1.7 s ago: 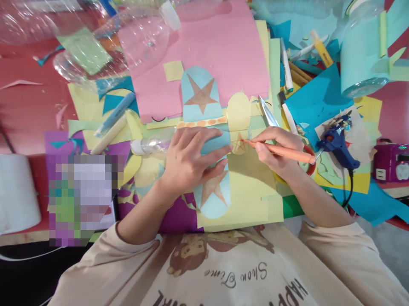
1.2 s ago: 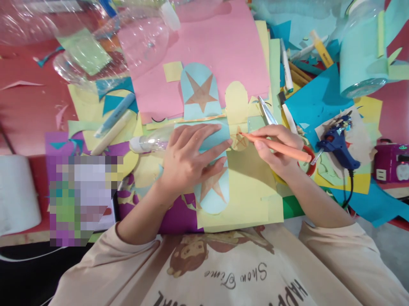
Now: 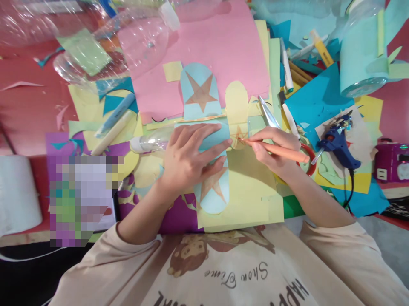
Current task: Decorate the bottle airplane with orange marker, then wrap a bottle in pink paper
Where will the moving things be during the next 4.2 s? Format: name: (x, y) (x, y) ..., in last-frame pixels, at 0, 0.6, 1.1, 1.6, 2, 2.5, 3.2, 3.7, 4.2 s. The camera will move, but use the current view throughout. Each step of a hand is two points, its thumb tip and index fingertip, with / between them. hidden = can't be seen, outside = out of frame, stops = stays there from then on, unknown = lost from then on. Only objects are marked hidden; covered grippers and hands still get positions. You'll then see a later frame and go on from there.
right hand: (251, 144)/(249, 145) (251, 146)/(249, 147) (253, 143)/(251, 144) (253, 144)/(251, 146) (253, 144)/(252, 147) (255, 143)/(254, 143) (255, 144)/(253, 147) (252, 145)/(251, 147) (258, 141)/(256, 132)

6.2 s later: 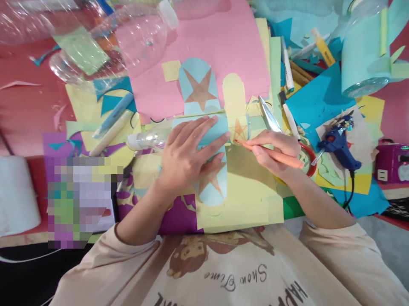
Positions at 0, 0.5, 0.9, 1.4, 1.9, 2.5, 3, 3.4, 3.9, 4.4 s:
orange marker: (271, 154) (271, 150) (273, 150) (274, 151) (271, 154) (285, 148) (278, 153) (277, 152) (279, 154) (282, 153)
right hand: (253, 148)/(248, 147) (253, 145)/(248, 143) (255, 143)/(249, 142) (257, 142)/(250, 144) (256, 145)/(249, 145) (269, 140)/(260, 132) (256, 142)/(253, 143) stops

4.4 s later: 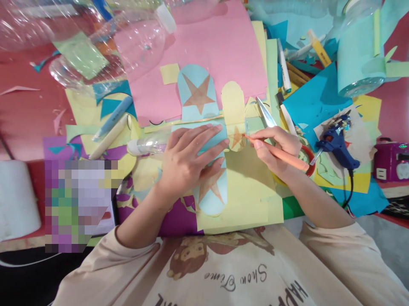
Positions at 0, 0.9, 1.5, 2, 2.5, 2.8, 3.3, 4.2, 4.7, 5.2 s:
orange marker: (279, 153) (277, 154) (280, 155) (263, 156) (267, 155) (262, 155) (266, 154) (267, 155) (269, 155) (264, 155)
right hand: (254, 143)/(250, 143) (255, 143)/(250, 145) (255, 145)/(253, 143) (243, 152)/(239, 147) (246, 149)/(242, 147) (244, 150)/(239, 146) (247, 148)/(240, 145) (247, 149)/(242, 147) (248, 148)/(242, 146) (245, 150)/(240, 146)

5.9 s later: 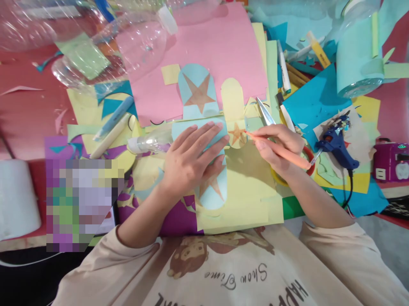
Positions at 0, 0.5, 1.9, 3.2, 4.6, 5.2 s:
right hand: (257, 142)/(253, 139) (251, 144)/(248, 144) (252, 142)/(248, 142) (253, 143)/(251, 149) (253, 142)/(250, 144) (256, 144)/(257, 154)

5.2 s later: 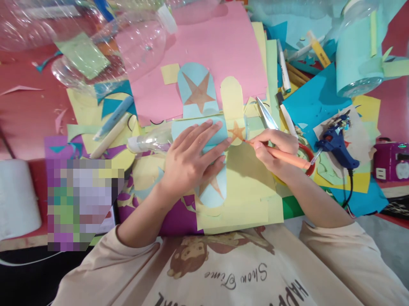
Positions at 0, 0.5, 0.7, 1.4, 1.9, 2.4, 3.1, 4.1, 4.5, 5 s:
orange marker: (279, 154) (278, 152) (286, 147) (275, 133) (265, 131) (290, 115) (303, 131) (299, 130) (285, 133) (256, 143)
bottle airplane with blue star wings: (201, 135) (201, 135) (201, 135) (206, 129) (206, 127) (217, 78) stops
small clear marker cap: hidden hidden hidden hidden hidden hidden hidden (143, 150) (158, 139) (207, 142)
left hand: (222, 156)/(231, 142) (221, 156)/(230, 143) (221, 156)/(230, 143) (224, 161)/(234, 152) (223, 161)/(230, 154) (226, 161)/(233, 158) (209, 143)/(208, 151) (146, 153)/(149, 147) (164, 140)/(171, 132) (211, 144)/(196, 143)
right hand: (256, 143)/(257, 153) (255, 143)/(250, 140) (268, 136)/(258, 123) (254, 133)/(255, 112) (240, 144)/(249, 108) (265, 119)/(289, 84) (296, 115)/(283, 105) (284, 118)/(276, 124) (268, 123)/(263, 127) (256, 138)/(246, 138)

